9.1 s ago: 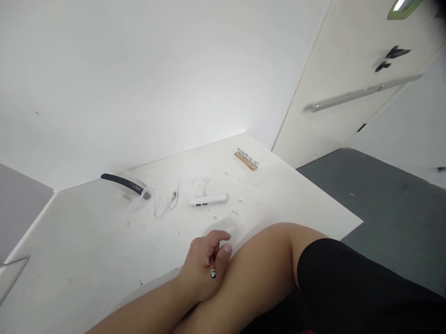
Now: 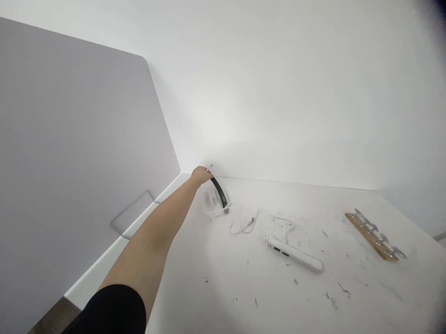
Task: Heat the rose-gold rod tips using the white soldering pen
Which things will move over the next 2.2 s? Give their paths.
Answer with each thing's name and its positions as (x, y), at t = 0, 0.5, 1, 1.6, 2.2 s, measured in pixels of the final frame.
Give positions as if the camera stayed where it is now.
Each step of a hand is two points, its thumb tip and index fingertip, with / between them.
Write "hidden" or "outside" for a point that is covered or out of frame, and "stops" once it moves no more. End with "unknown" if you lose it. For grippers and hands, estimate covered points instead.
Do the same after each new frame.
black curved nail file: (219, 189) (219, 188) (222, 202) (272, 305) (276, 296)
rose-gold metal rod: (210, 168) (208, 164) (186, 161) (236, 239) (250, 256)
left hand: (212, 175)/(210, 175) (214, 174)/(213, 171) (204, 170)/(199, 168) (245, 242)/(246, 243) (241, 262)/(249, 256)

